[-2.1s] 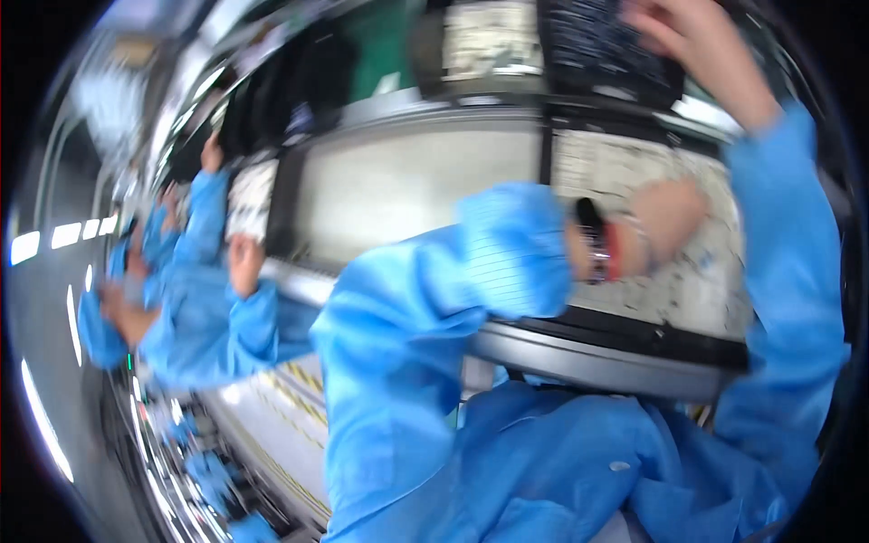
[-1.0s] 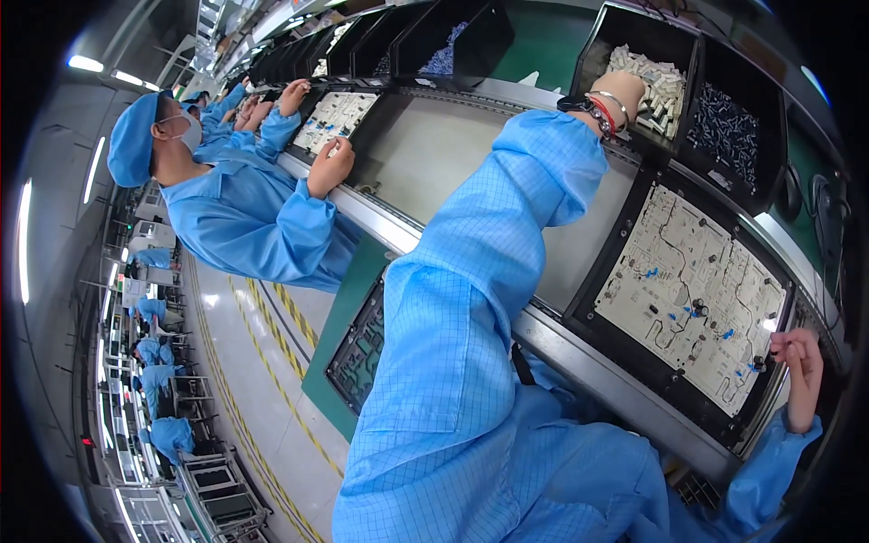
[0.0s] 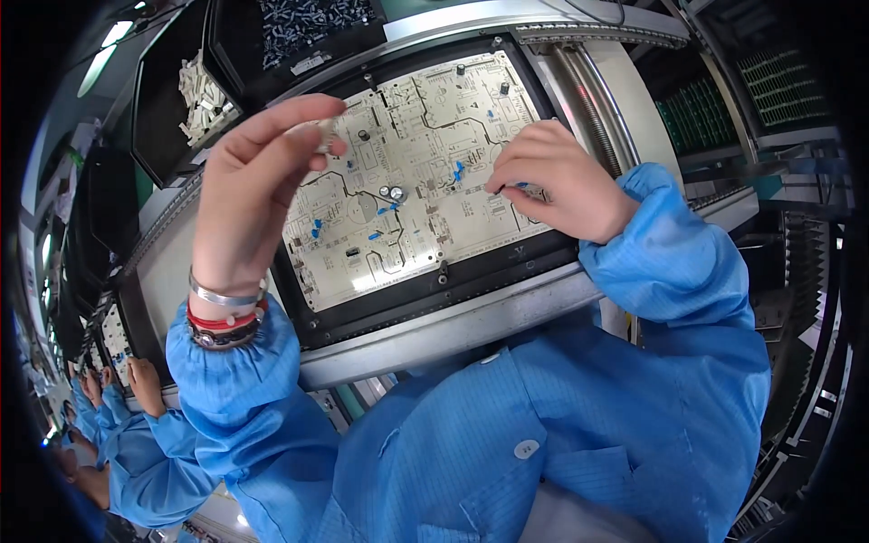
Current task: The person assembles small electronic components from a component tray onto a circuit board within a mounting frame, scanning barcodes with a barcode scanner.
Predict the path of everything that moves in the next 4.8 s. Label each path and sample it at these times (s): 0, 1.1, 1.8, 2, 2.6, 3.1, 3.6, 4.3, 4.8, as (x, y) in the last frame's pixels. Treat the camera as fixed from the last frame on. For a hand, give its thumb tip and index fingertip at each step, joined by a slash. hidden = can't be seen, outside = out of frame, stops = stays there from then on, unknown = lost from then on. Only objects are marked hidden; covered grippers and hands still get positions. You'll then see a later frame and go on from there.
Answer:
cream circuit board: (414, 176) (414, 176) (414, 176) (414, 176) (414, 176) (414, 176) (414, 176) (414, 176) (367, 182)
black mounting frame: (417, 183) (417, 183) (417, 183) (417, 183) (417, 183) (417, 183) (417, 183) (417, 183) (369, 190)
black mounting frame: (308, 430) (308, 430) (308, 430) (308, 430) (308, 430) (308, 430) (308, 430) (308, 430) (342, 410)
small white connector: (327, 136) (512, 116) (494, 111) (488, 113) (478, 113) (471, 117) hidden hidden hidden
small black capacitor: (487, 189) (430, 214) (430, 214) (430, 214) (430, 214) (430, 214) (430, 214) (430, 214) hidden
left hand: (304, 134)/(328, 103) (514, 139)/(520, 98) (501, 132)/(504, 87) (492, 132)/(499, 86) (480, 129)/(491, 82) (478, 134)/(490, 84) (475, 132)/(495, 89) (229, 394)/(212, 365) (296, 435)/(287, 440)
right hand: (513, 190)/(500, 185) (783, 443)/(762, 455) (784, 433)/(762, 451) (786, 424)/(762, 445) (789, 413)/(764, 439) (792, 402)/(767, 433) (792, 404)/(765, 441) outside (511, 143)/(525, 102)

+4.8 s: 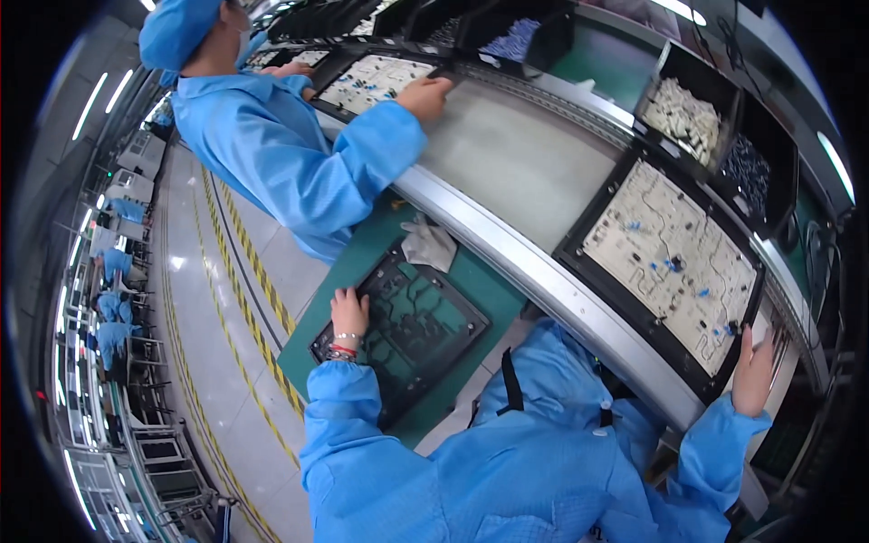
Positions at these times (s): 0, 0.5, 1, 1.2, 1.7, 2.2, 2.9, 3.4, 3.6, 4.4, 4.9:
cream circuit board: (672, 265) (660, 250) (686, 282) (694, 247) stops
black mounting frame: (668, 269) (655, 255) (675, 281) (677, 247) stops
black mounting frame: (403, 333) (410, 346) (463, 512) outside (773, 408) (760, 422) (795, 471) hidden (794, 423) (776, 402) (768, 393)
left hand: (363, 298)/(351, 290) (372, 295)/(361, 292) (384, 463)/(364, 458) outside (816, 332)/(809, 272) (786, 389)/(786, 375) unknown
right hand: (748, 331)/(760, 323) (735, 329)/(734, 331) (763, 393)/(771, 349) (709, 503)/(731, 441) unknown

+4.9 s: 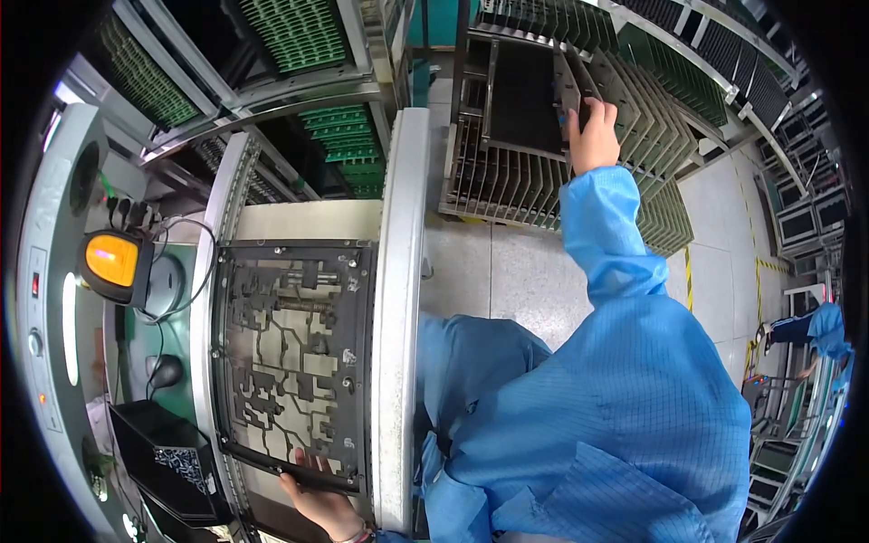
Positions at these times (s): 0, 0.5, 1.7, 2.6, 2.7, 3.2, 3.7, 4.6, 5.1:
black mounting frame: (292, 364) (288, 371) (287, 383) (286, 396) (287, 393) (281, 386) stops
cream circuit board: (581, 102) (573, 89) (298, 156) (259, 170) (287, 179) (302, 306) (286, 347) (267, 380) (266, 378)
left hand: (276, 478)/(289, 454) (277, 479)/(286, 459) (303, 473)/(295, 459) (300, 472)/(293, 456) (293, 468)/(291, 450) (296, 478)/(265, 479) (364, 454)/(321, 444) (353, 428)/(333, 428) (334, 434)/(321, 434)
right hand: (567, 113)/(588, 98) (566, 102)/(575, 99) (431, 59)/(419, 62) (319, 86)/(310, 88) (332, 94)/(319, 106) (234, 212)/(236, 222) (235, 223)/(241, 226) (344, 324)/(315, 347) (308, 339)/(303, 358)

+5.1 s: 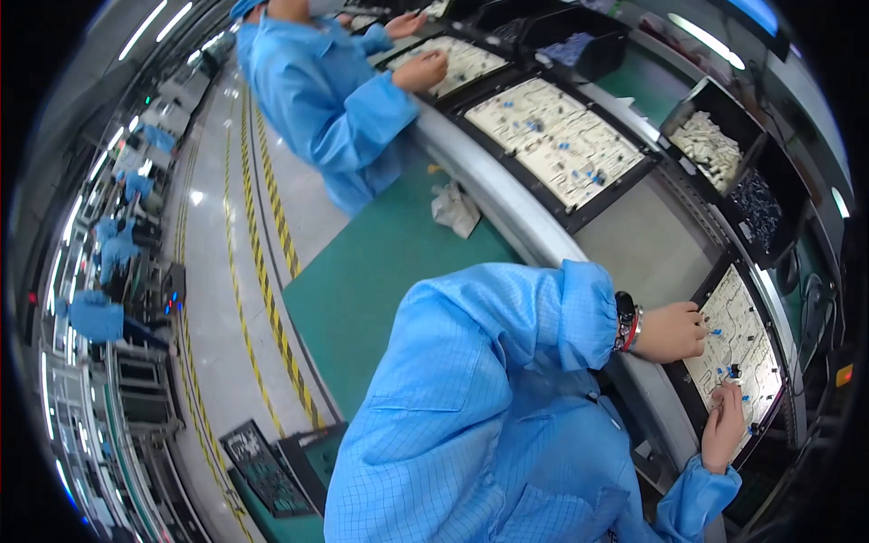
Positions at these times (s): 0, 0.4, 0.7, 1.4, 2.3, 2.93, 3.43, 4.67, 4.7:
black mounting frame: (266, 471) (266, 471) (260, 467) (272, 349) hidden hidden hidden hidden hidden
left hand: (681, 359)/(690, 352) (320, 308)/(292, 294) (256, 427)/(251, 430) (285, 309)/(279, 295) (667, 347)/(677, 345) (679, 344)/(698, 353) (724, 266)/(738, 273) (700, 324)/(726, 302) (710, 314)/(731, 293)
right hand: (720, 412)/(719, 397) (719, 373)/(719, 353) (680, 305)/(674, 286) (748, 379)/(743, 366) (714, 471)/(728, 452) (722, 471)/(727, 459) (762, 339)/(769, 324) (771, 269)/(774, 261) (770, 261)/(771, 253)

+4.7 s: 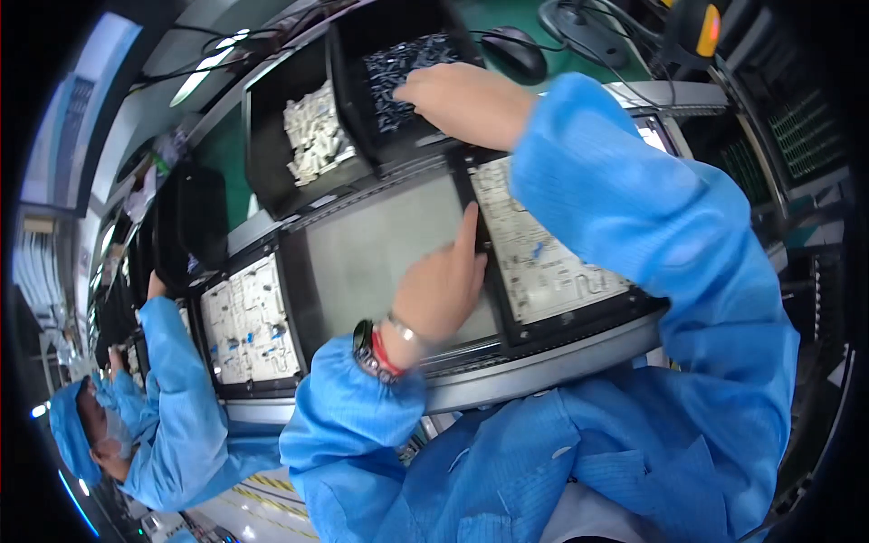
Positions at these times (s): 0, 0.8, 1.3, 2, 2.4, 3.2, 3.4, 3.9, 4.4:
small white connector: hidden (326, 135) (457, 212) (502, 239) (510, 236) (569, 210) (570, 208) hidden hidden
small black capacitor: hidden (410, 110) (480, 163) (547, 274) (528, 282) stops
left hand: (465, 260)/(454, 212) (321, 133)/(325, 116) (454, 228)/(458, 193) (499, 253)/(501, 228) (514, 250)/(513, 223) (563, 224)/(570, 190) (559, 223)/(566, 189) (537, 229)/(539, 203) (549, 240)/(553, 235)
right hand: (441, 115)/(433, 105) (421, 111)/(417, 108) (507, 166)/(495, 155) (561, 276)/(551, 270) (577, 260)/(560, 252) (599, 53)/(593, 55) (601, 78)/(597, 79) (458, 51)/(461, 52) (428, 87)/(433, 85)

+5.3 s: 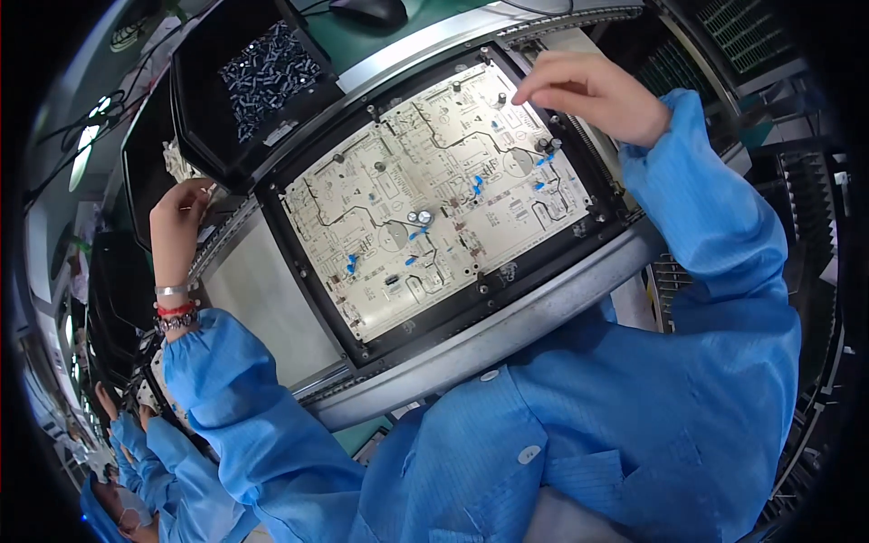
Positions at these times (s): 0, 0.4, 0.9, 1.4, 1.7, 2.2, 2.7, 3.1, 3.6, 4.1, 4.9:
black mounting frame: hidden (384, 457) (384, 457) (384, 457) (384, 457) hidden hidden hidden hidden hidden (417, 471)
cream circuit board: hidden hidden hidden hidden hidden (783, 258) (788, 264) (788, 264) (790, 277) (742, 118) outside
small white connector: (209, 191) (210, 212) (185, 216) (446, 111) (520, 125) (497, 120) (496, 122) hidden hidden hidden hidden
small black capacitor: (516, 102) (501, 129) (494, 207) (497, 207) (490, 209) stops
left hand: (199, 202)/(206, 186) (201, 226)/(211, 202) (191, 233)/(181, 194) (435, 128)/(455, 93) (518, 136)/(512, 108) (494, 136)/(492, 104) (488, 135)/(492, 99) (462, 130)/(488, 96) (484, 144)/(518, 117) (462, 160)/(496, 114) (382, 504)/(385, 512)
right hand: (533, 96)/(517, 98) (523, 134)/(507, 130) (508, 209)/(507, 202) (520, 211)/(510, 198) (709, 172)/(700, 145) (797, 289)/(799, 276) (787, 328)/(790, 318) (783, 285)/(791, 288) (788, 288)/(783, 300) (787, 190)/(782, 178) outside

